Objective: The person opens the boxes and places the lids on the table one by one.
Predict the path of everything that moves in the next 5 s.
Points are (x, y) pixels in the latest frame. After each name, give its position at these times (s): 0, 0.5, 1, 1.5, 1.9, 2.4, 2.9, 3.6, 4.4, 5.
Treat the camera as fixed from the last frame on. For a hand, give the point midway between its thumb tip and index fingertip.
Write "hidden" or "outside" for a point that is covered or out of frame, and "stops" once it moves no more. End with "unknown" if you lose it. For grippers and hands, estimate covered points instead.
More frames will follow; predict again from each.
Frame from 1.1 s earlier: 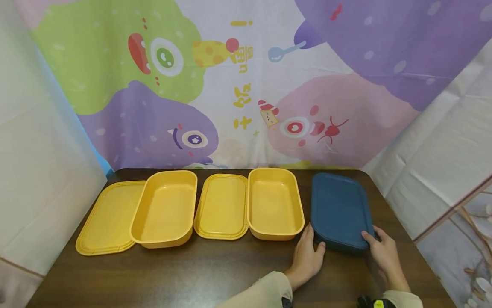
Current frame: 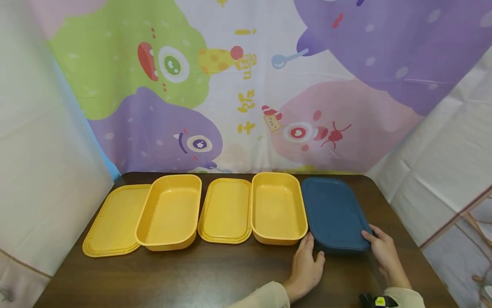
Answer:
right hand: (355, 223) (354, 223) (355, 224) (351, 225) (334, 230) (325, 238) (322, 242) (322, 241) (323, 241) (325, 237)

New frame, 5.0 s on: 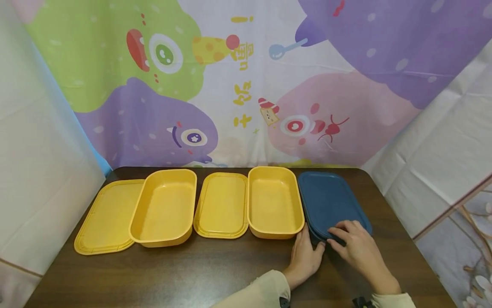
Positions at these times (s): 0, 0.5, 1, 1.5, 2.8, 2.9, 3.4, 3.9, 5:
dark blue lid: (334, 204) (334, 203) (334, 202) (335, 201) (342, 193) (342, 193) (346, 192) (354, 192) (368, 195)
right hand: (322, 232) (323, 231) (323, 230) (326, 228) (345, 220) (345, 220) (351, 218) (360, 216) (382, 211)

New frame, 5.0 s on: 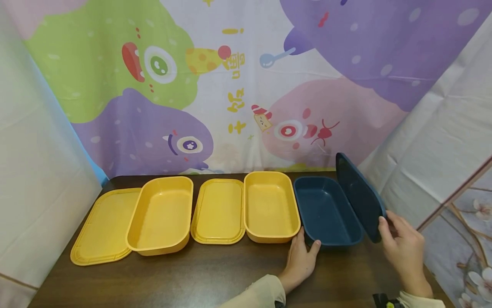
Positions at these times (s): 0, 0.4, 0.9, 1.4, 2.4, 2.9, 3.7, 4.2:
dark blue lid: (361, 196) (366, 195) (372, 197) (378, 199) (382, 202) (381, 201) (376, 202) (373, 204)
right hand: (374, 211) (383, 211) (392, 210) (400, 211) (405, 211) (404, 210) (395, 216) (393, 223)

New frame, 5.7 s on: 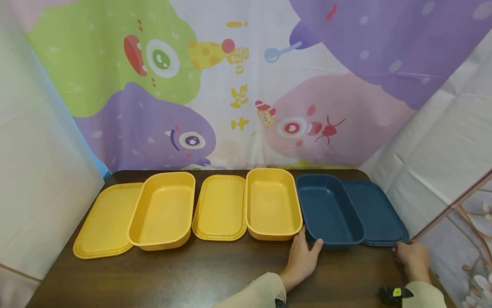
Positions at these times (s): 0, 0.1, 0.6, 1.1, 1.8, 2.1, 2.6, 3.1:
left hand: (307, 227) (307, 227) (306, 227) (307, 229) (308, 235) (309, 237) (308, 240) (301, 229)
right hand: (393, 241) (393, 241) (393, 237) (374, 225) (363, 219) (361, 215) (355, 211) (350, 206)

